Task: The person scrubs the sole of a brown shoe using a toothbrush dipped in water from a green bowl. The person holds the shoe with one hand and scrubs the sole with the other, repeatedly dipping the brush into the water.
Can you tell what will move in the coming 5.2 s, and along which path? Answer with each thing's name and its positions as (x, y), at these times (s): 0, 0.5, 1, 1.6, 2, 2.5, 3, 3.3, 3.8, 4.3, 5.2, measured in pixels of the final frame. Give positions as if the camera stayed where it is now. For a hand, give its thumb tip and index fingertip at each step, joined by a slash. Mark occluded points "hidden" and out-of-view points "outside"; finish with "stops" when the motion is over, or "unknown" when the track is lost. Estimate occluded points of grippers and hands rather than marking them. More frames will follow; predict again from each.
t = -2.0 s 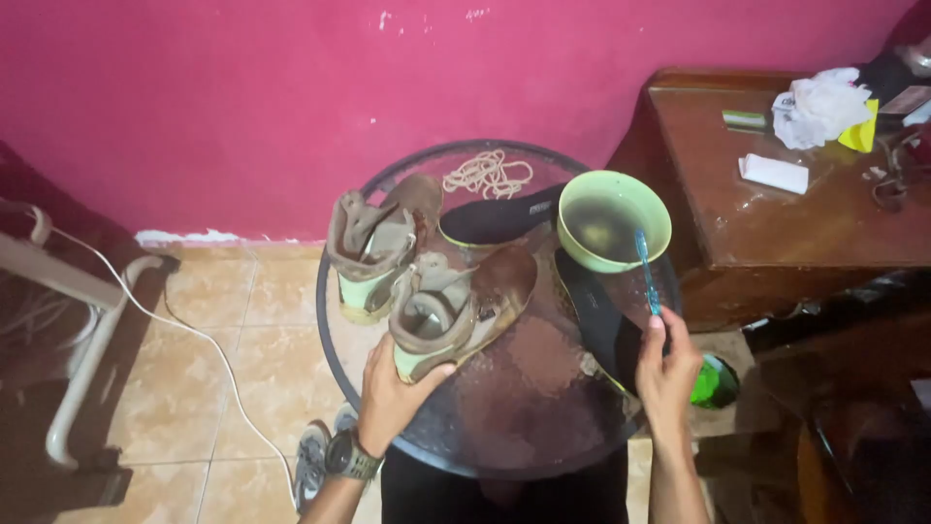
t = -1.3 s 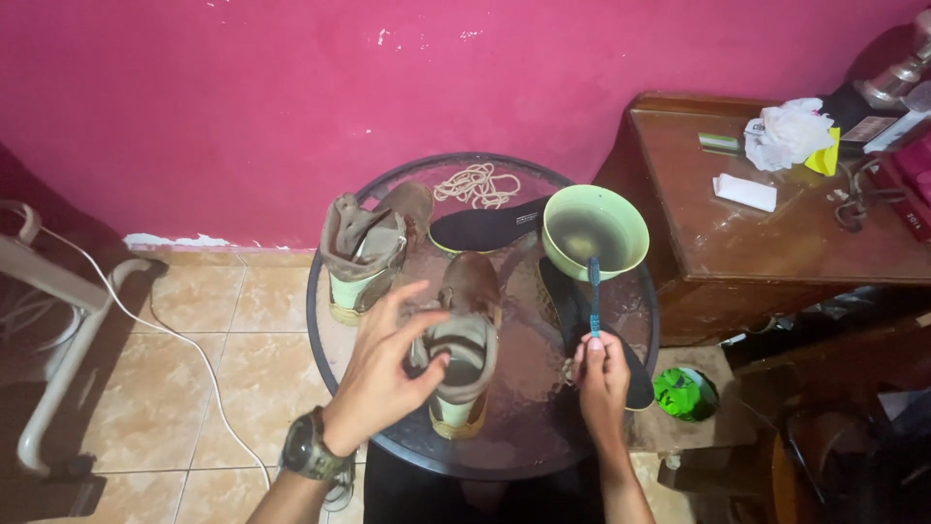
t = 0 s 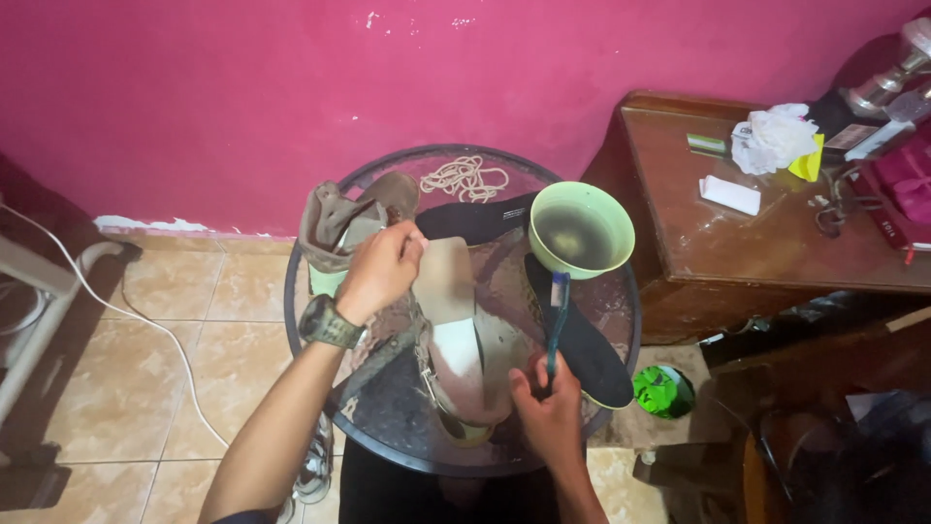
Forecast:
brown high-top shoe with green heel: (463, 349) (468, 344) (473, 334) (453, 303) (459, 313) (478, 327) (484, 321) (485, 322) (479, 323) (478, 321) (468, 329)
blue toothbrush: (556, 329) (568, 353) (616, 262) (497, 381) (480, 410) (532, 366) (520, 352) (508, 375) (535, 379) (554, 380) (539, 434)
left hand: (418, 243)/(424, 254) (451, 306)/(405, 279) (464, 306)/(416, 270) (443, 296)/(392, 252) (451, 321)/(390, 265) (481, 336)/(413, 276) (480, 324)/(412, 270) (483, 320)/(417, 266) (479, 321)/(411, 268) (475, 329)/(408, 269) (452, 332)/(399, 277)
right hand: (517, 371)/(546, 388) (522, 386)/(549, 404) (633, 305)/(627, 302) (538, 416)/(533, 394) (532, 446)/(524, 432) (571, 426)/(557, 402) (557, 413)/(546, 386) (545, 391)/(533, 380) (587, 408)/(550, 383) (622, 432)/(583, 394) (598, 482)/(591, 464)

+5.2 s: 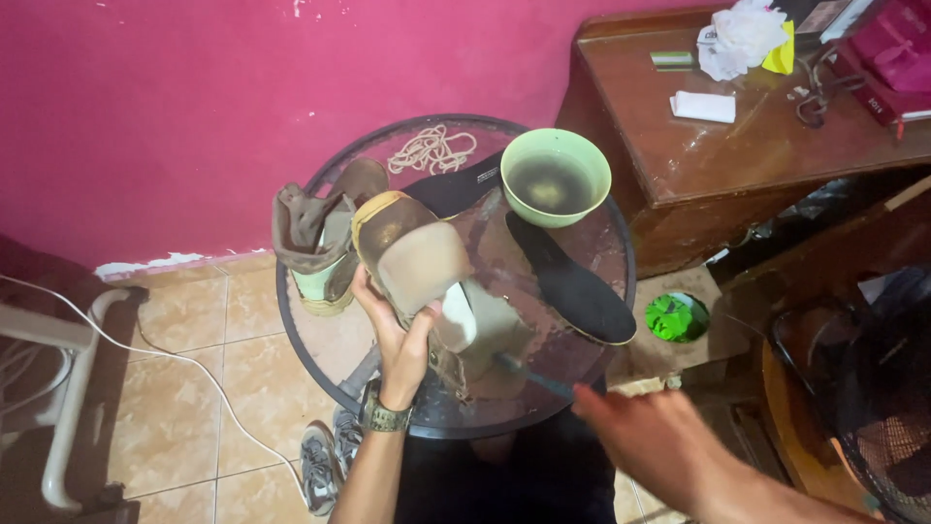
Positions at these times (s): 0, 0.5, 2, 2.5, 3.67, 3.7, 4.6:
brown high-top shoe with green heel: (441, 295) (420, 308) (420, 328) (420, 328) (409, 328) (410, 329) (423, 327)
blue toothbrush: (541, 380) (525, 407) (470, 394) (457, 391) (499, 371) (501, 368) (521, 415)
left hand: (431, 302)/(368, 261) (413, 316)/(350, 282) (396, 352)/(360, 318) (393, 354)/(352, 316) (372, 347)/(367, 318) (376, 347)/(358, 317) (388, 340)/(338, 330)
right hand: (604, 412)/(595, 397) (591, 437)/(567, 427) (508, 438)/(484, 397) (482, 426)/(478, 407) (544, 429)/(529, 400) (539, 427)/(527, 404) (557, 436)/(545, 409)

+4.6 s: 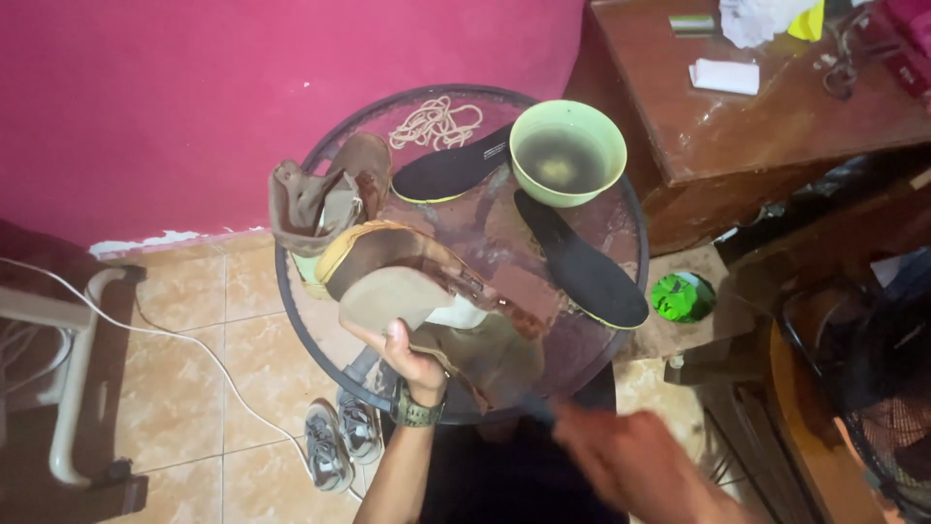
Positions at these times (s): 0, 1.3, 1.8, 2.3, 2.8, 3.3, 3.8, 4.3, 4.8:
brown high-top shoe with green heel: (432, 313) (451, 279) (478, 287) (476, 273) (483, 269) (474, 267) (479, 263) (470, 265) (468, 265)
blue toothbrush: (534, 406) (570, 398) (539, 357) (539, 288) (525, 305) (530, 337) (554, 333) (577, 326) (589, 313)
left hand: (397, 327)/(344, 315) (416, 259)/(356, 230) (450, 279)/(380, 247) (446, 263)/(376, 230) (447, 253)/(378, 223) (436, 251)/(368, 223) (443, 248)/(371, 223) (433, 251)/(362, 226) (431, 260)/(358, 225)
right hand: (571, 429)/(559, 400) (637, 434)/(610, 415) (583, 379)/(579, 374) (579, 334)/(547, 297) (570, 336)/(550, 318) (581, 357)/(548, 323) (638, 349)/(578, 313) (675, 364)/(604, 322) (680, 398)/(614, 343)

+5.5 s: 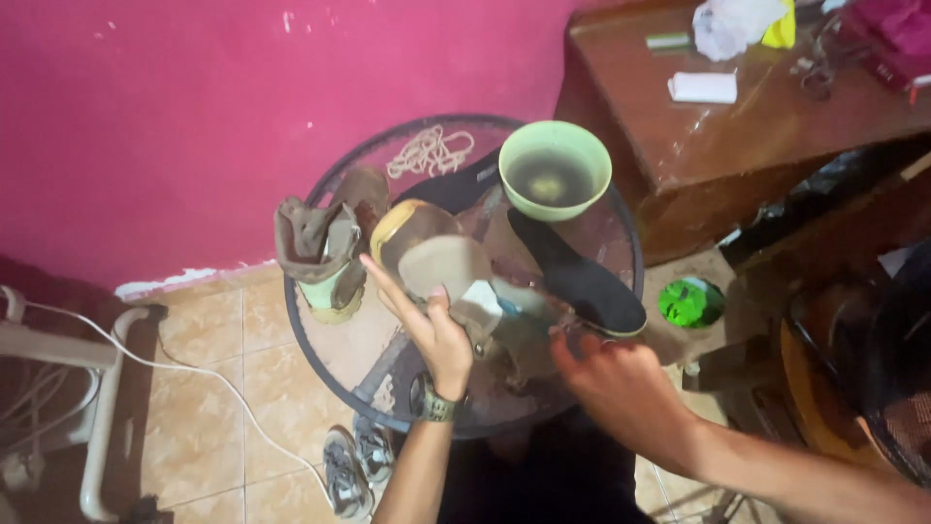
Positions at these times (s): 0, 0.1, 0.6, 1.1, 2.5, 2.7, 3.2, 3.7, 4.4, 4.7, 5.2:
brown high-top shoe with green heel: (464, 293) (464, 301) (459, 305) (449, 307) (472, 304) (471, 302) (475, 297) (462, 292) (465, 296) stops
blue toothbrush: (532, 316) (525, 360) (492, 355) (541, 377) (523, 366) (530, 312) (534, 352) (578, 368) (591, 342) (549, 377) (523, 373)
left hand: (434, 295)/(362, 268) (438, 299)/(366, 267) (437, 306)/(362, 270) (418, 305)/(350, 277) (453, 304)/(375, 269) (450, 301)/(373, 266) (449, 297)/(374, 258) (435, 291)/(366, 258) (435, 296)/(365, 266) (438, 302)/(366, 269) (434, 295)/(370, 266)
right hand: (596, 382)/(557, 340) (570, 392)/(547, 361) (526, 384)/(516, 370) (578, 405)/(560, 398) (574, 396)/(548, 368) (593, 362)/(552, 324) (599, 376)/(562, 348) (647, 385)/(612, 364) (693, 412)/(632, 374) (599, 417)/(587, 420) (549, 393)/(544, 379)

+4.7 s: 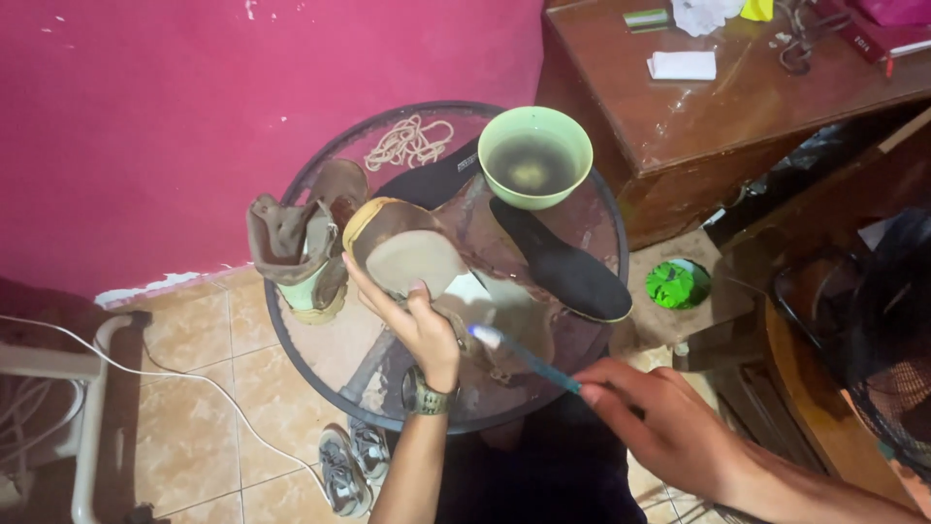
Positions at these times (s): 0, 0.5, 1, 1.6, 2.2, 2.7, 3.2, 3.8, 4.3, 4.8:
brown high-top shoe with green heel: (444, 287) (449, 289) (433, 274) (451, 261) (447, 268) (436, 287) (444, 284) stops
blue toothbrush: (535, 362) (510, 359) (597, 184) (566, 173) (581, 200) (584, 215) (583, 207) (600, 204) (578, 205) (593, 194)
left hand: (420, 291)/(343, 260) (414, 285)/(347, 258) (392, 267)/(337, 234) (399, 239)/(382, 211) (397, 254)/(386, 213) (402, 246)/(381, 213) (406, 244)/(383, 219) stops
right hand: (586, 401)/(575, 404) (537, 378)/(532, 364) (610, 205)/(612, 186) (577, 182)/(581, 180) (589, 223)/(593, 218) (599, 230)/(601, 219) (601, 229)/(602, 219) (622, 236)/(622, 221) (596, 225)/(590, 208) (609, 226)/(601, 209)

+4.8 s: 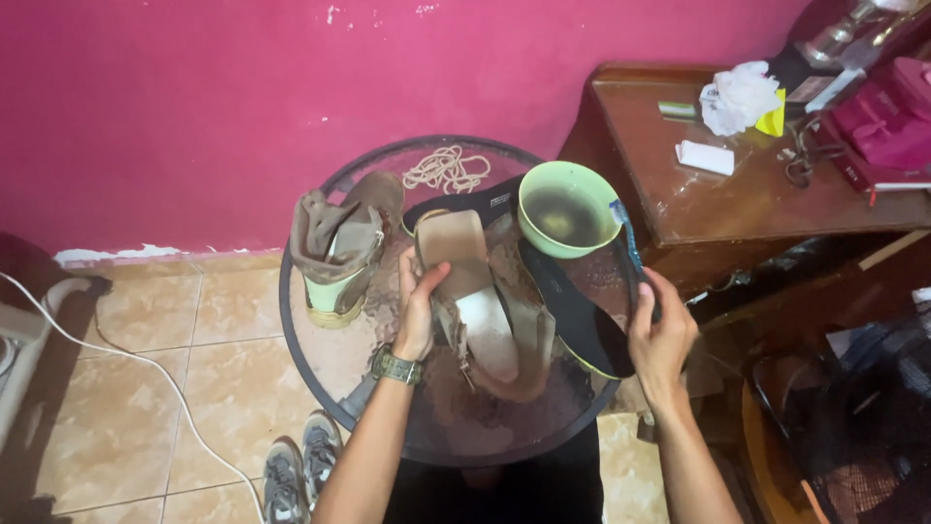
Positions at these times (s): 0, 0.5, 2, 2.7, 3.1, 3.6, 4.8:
blue toothbrush: (633, 253) (637, 252) (516, 371) (520, 394) (541, 321) (531, 349) (612, 269)
left hand: (449, 257)/(433, 240) (449, 260)/(432, 241) (445, 275)/(433, 249) (445, 286)/(429, 251) (447, 281)/(432, 254) (444, 277)/(429, 252) (454, 272)/(431, 240)
right hand: (643, 285)/(638, 268) (656, 293)/(647, 274) (541, 400)/(538, 394) (571, 420)/(563, 416) (589, 384)/(561, 372) (573, 373)/(555, 377) (630, 289)/(626, 275)

